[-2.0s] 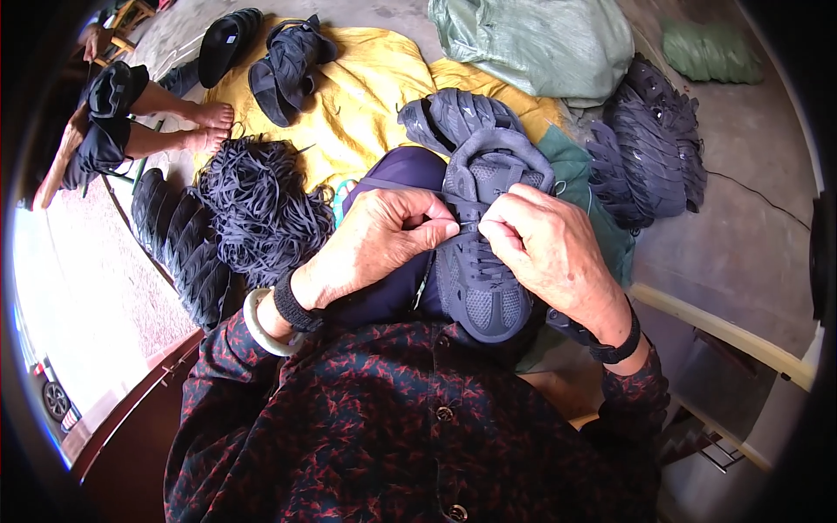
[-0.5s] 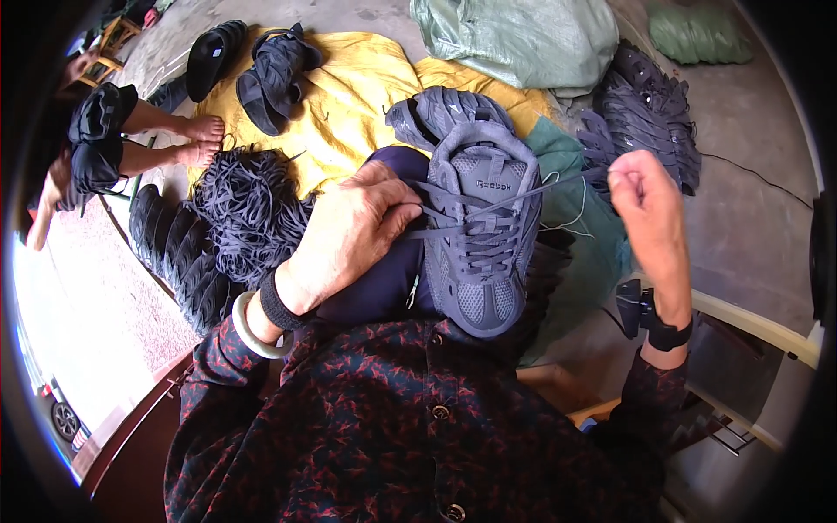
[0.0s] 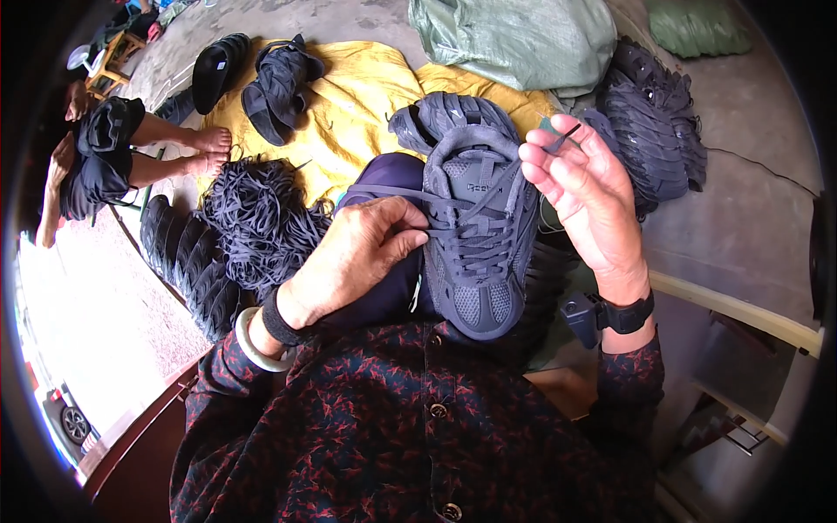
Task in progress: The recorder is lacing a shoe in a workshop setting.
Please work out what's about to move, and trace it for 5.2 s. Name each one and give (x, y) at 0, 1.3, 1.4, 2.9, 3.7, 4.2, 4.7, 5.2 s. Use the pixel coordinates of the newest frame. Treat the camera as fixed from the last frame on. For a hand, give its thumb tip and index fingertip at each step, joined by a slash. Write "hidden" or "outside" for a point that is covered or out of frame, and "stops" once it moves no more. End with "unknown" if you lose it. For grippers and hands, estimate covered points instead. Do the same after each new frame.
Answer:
dark grey flat shoelace: (479, 231) (480, 230) (479, 229) (488, 244) (468, 232) (457, 233) (478, 228) (472, 233)
left hand: (420, 241)/(416, 228) (386, 223)/(380, 223) (381, 226)/(376, 229) (488, 204)/(494, 195) (300, 144)/(297, 137) (185, 164)/(196, 153) (305, 136)/(320, 131) (410, 200)/(420, 190)
right hand: (573, 153)/(556, 126) (643, 163)/(637, 153) (627, 164)/(621, 155) (516, 216)/(529, 214) (521, 186)/(513, 174) (518, 188)/(509, 177) (526, 180)/(519, 169) (474, 200)/(482, 198)

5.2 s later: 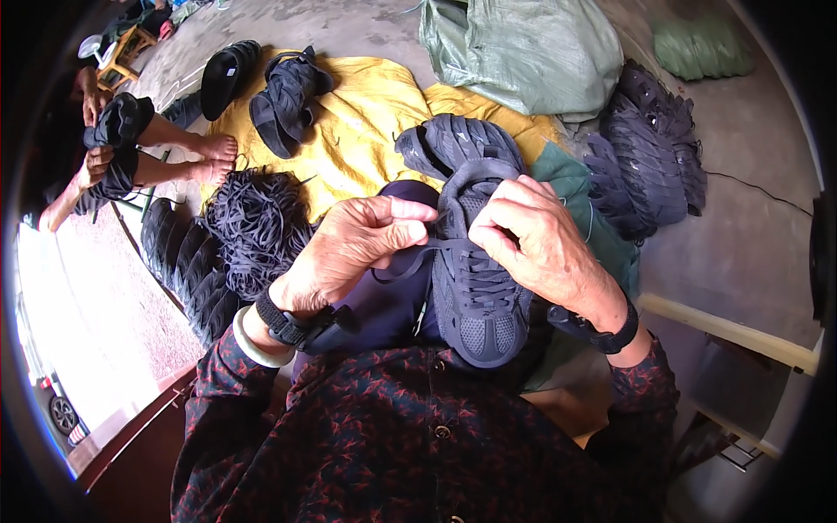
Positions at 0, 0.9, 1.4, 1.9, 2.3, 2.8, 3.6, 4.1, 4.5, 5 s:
dark grey flat shoelace: (479, 264) (480, 267) (480, 268) (480, 269) (481, 269) (493, 260) (462, 266) (431, 255) (488, 263) (488, 264)
left hand: (420, 229)/(429, 219) (436, 247)/(437, 244) (427, 246)/(427, 243) (452, 245)/(440, 248) (444, 239)/(436, 242) (414, 194)/(429, 182) (409, 251)/(414, 248) (396, 257)/(394, 261) (390, 262)/(385, 265) (384, 265)/(378, 264)
right hand: (481, 232)/(490, 230) (482, 231)/(482, 224) (482, 231)/(480, 225) (474, 235)/(476, 231) (483, 234)/(488, 229) (581, 183)/(588, 179) (454, 246)/(462, 236) (448, 266)/(459, 251) (440, 195)/(459, 200) (438, 188)/(435, 179)

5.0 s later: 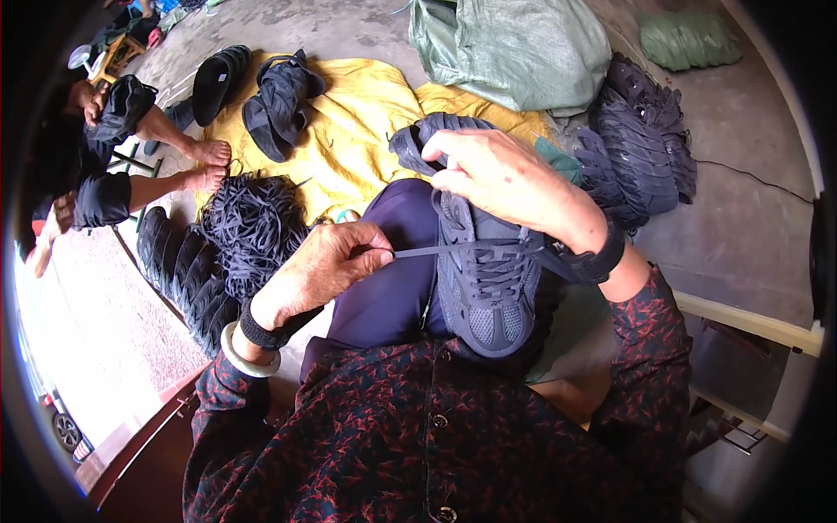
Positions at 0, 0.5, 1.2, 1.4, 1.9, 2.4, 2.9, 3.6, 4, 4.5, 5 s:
dark grey sneaker upper: (488, 256) (485, 275) (487, 256) (489, 253) (486, 256) (486, 255) (487, 257) (485, 252) (492, 251) stops
dark grey flat shoelace: (492, 254) (484, 278) (490, 253) (493, 251) (490, 261) (487, 263) (486, 265) (488, 251) (494, 248) (494, 247) (498, 243)
left hand: (390, 259)/(383, 259) (378, 282)/(365, 284) (357, 275)/(344, 270) (344, 273)/(336, 266) (463, 246)/(464, 236) (448, 247)/(441, 248) (462, 244)/(449, 241) (444, 244)/(432, 244) (441, 240)/(430, 243) (432, 200)/(429, 190) (417, 201)/(429, 220)
right hand: (441, 181)/(437, 173) (394, 245)/(342, 210) (508, 198)/(521, 199) (545, 205)/(552, 206) (484, 233)/(487, 226) (488, 237)/(488, 233) (481, 236)/(484, 232) (524, 231)/(527, 229) (705, 193)/(699, 186) (674, 172)/(663, 151) (652, 165)/(644, 144)

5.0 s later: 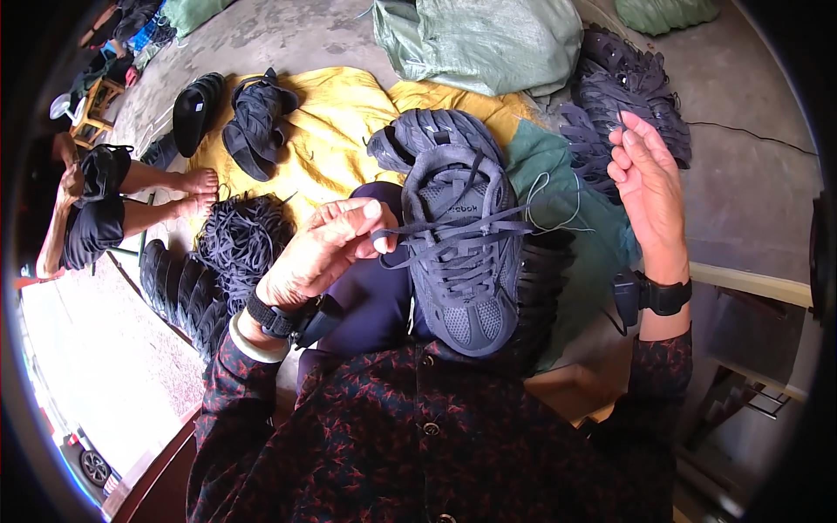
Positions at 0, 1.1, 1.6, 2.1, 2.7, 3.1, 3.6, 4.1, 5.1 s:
left hand: (372, 210)/(390, 226) (396, 234)/(396, 223) (410, 228)/(402, 224) (391, 243)/(387, 220) (386, 213)/(378, 207) (383, 217)/(379, 218) (391, 269)/(374, 250) (381, 273)/(378, 265) (388, 260)/(388, 251)
right hand: (629, 134)/(619, 112) (564, 159)/(549, 152) (545, 171)/(532, 166) (542, 172)/(531, 167) (541, 172)/(529, 168) (544, 173)/(531, 167) (540, 175)/(526, 168) (476, 206)/(469, 194) (482, 220)/(476, 203)

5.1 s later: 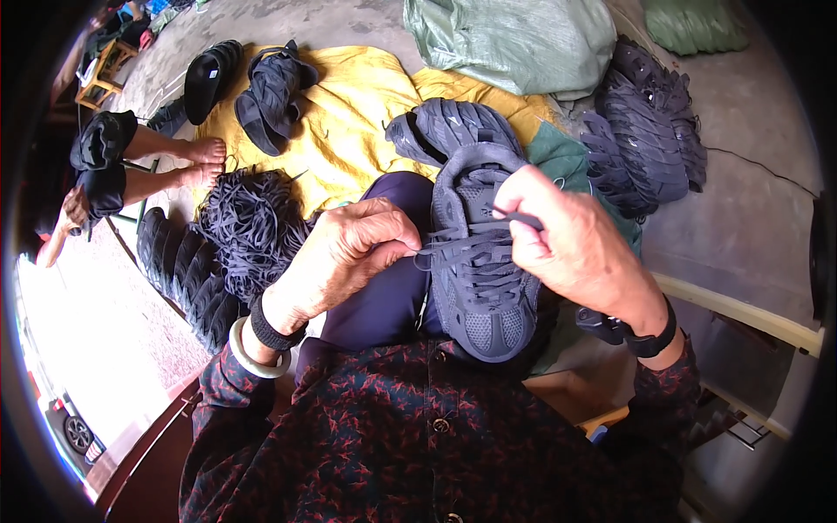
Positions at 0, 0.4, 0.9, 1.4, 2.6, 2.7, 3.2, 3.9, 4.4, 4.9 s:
dark grey sneaker upper: (484, 251) (488, 248) (486, 250) (486, 250) (494, 247) (493, 248) (494, 248) (496, 249) (499, 251) (501, 253)
left hand: (410, 256)/(411, 246) (441, 240)/(446, 233) (398, 256)/(412, 250) (400, 277)/(409, 272) (414, 280)/(404, 266) (414, 279)/(407, 266) (402, 244)/(389, 244) (411, 238)/(401, 238) (400, 188)/(390, 205) (464, 222)/(477, 205)
right hand: (516, 226)/(513, 208) (568, 173)/(557, 157) (518, 183)/(522, 174) (510, 187)/(516, 177) (566, 131)/(562, 130) (573, 145)/(566, 149) (593, 170)/(579, 171) (638, 153)/(621, 141) (550, 213)/(548, 212) (538, 231)/(545, 230)

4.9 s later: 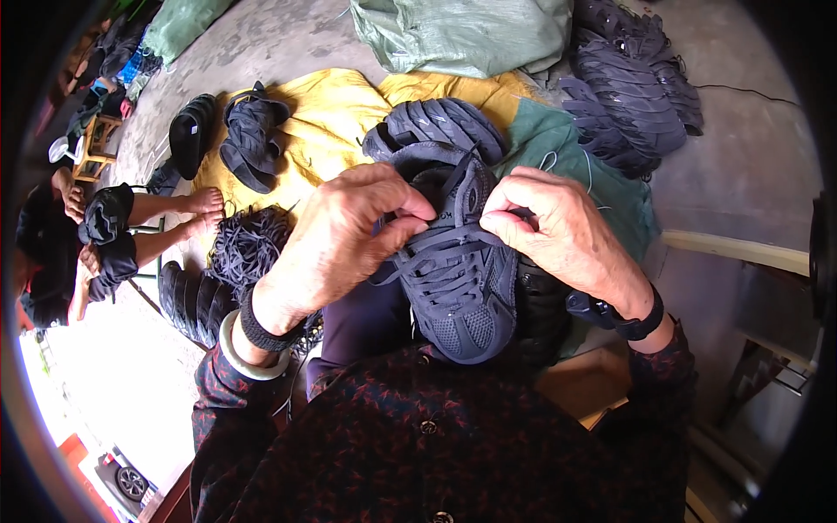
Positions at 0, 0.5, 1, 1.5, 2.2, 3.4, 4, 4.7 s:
dark grey sneaker upper: (456, 254) (461, 257) (458, 256) (447, 250) (454, 247) (459, 246) (461, 246) (472, 237)
dark grey flat shoelace: (446, 251) (453, 258) (452, 257) (440, 250) (446, 244) (458, 237) (456, 232) (471, 223)
left hand: (413, 229)/(421, 210) (449, 224)/(452, 205) (452, 220)/(450, 210) (358, 161)/(354, 155) (367, 161)/(368, 168) (387, 171)/(384, 172) (387, 196)/(381, 183) (395, 200)/(390, 188)
right hand: (493, 222)/(502, 219) (502, 223)/(509, 218) (482, 209)/(496, 169) (474, 220)/(473, 189) (499, 186)/(482, 178) (502, 158)/(500, 152) (503, 161)/(496, 158) (492, 129)/(493, 138)

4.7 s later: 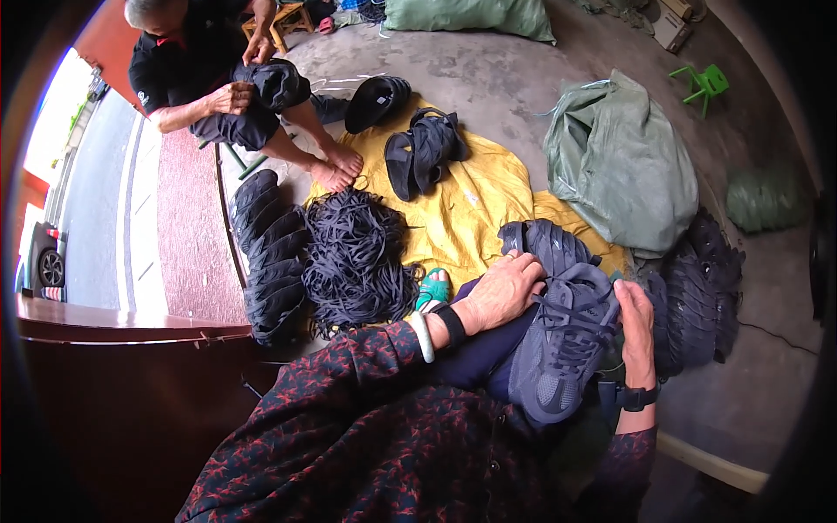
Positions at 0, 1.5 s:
right hand: (619, 283)/(611, 289) (559, 339)/(561, 337)

